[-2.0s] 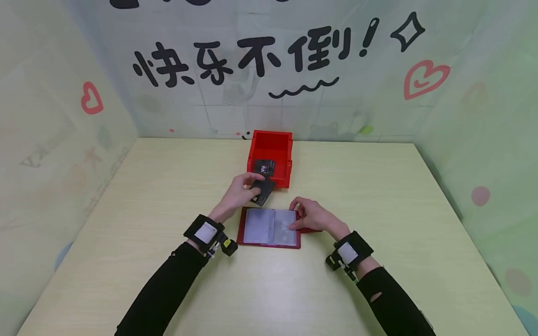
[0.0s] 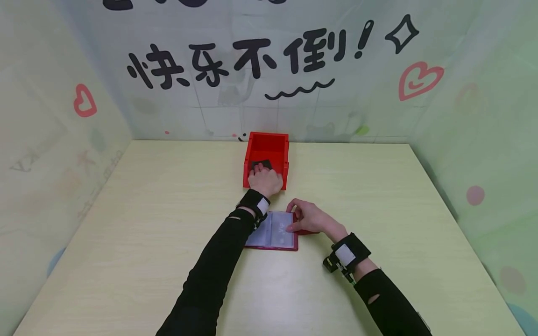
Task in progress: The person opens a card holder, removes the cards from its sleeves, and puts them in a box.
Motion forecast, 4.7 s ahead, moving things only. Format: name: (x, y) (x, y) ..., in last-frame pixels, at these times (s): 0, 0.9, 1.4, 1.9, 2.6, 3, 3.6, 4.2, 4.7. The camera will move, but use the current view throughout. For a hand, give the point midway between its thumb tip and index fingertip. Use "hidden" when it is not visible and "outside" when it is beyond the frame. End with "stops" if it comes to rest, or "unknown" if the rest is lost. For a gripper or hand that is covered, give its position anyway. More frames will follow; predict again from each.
left hand: (271, 173) (268, 211) (270, 215) (271, 211) (263, 213) (260, 214) (268, 216) (269, 215) (270, 212)

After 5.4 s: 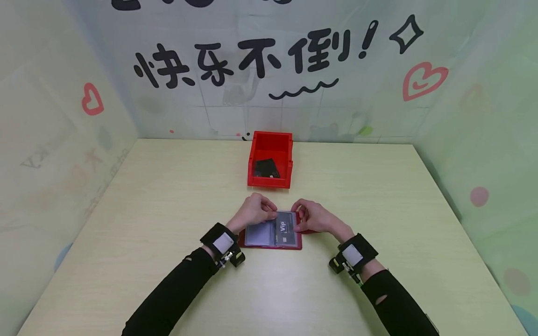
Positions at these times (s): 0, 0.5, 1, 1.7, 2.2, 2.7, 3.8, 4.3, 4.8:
black VIP card: (285, 229) (279, 229) (275, 228) (273, 228) (263, 212) (266, 184) (273, 163) (266, 168) (263, 166)
left hand: (274, 211) (271, 210) (268, 211) (268, 211) (262, 200) (261, 177) (274, 168) (277, 173) (279, 174)

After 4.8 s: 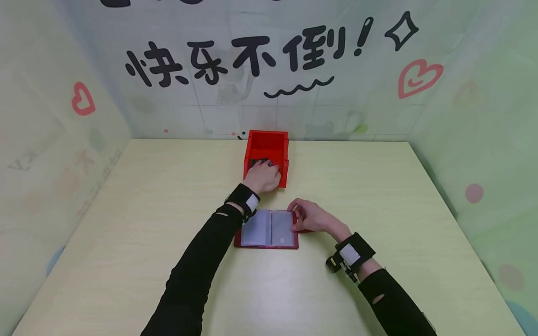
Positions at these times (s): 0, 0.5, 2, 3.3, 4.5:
left hand: (275, 173) (271, 175) (271, 208) (259, 212) (267, 215)

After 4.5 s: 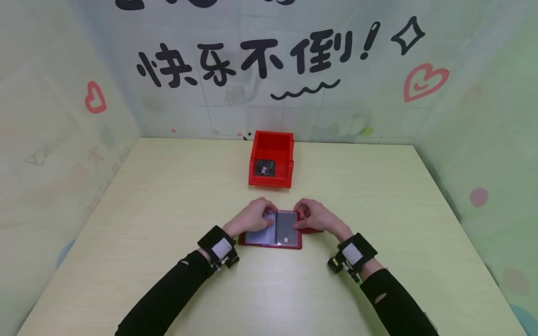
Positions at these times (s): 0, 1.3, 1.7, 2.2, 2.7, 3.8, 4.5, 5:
black card: (287, 228) (286, 228) (286, 228) (282, 228) (279, 227) (269, 166) (269, 160) hidden
left hand: (272, 215) (275, 211) (275, 211) (274, 211) (274, 212) (267, 167) (274, 173) unknown

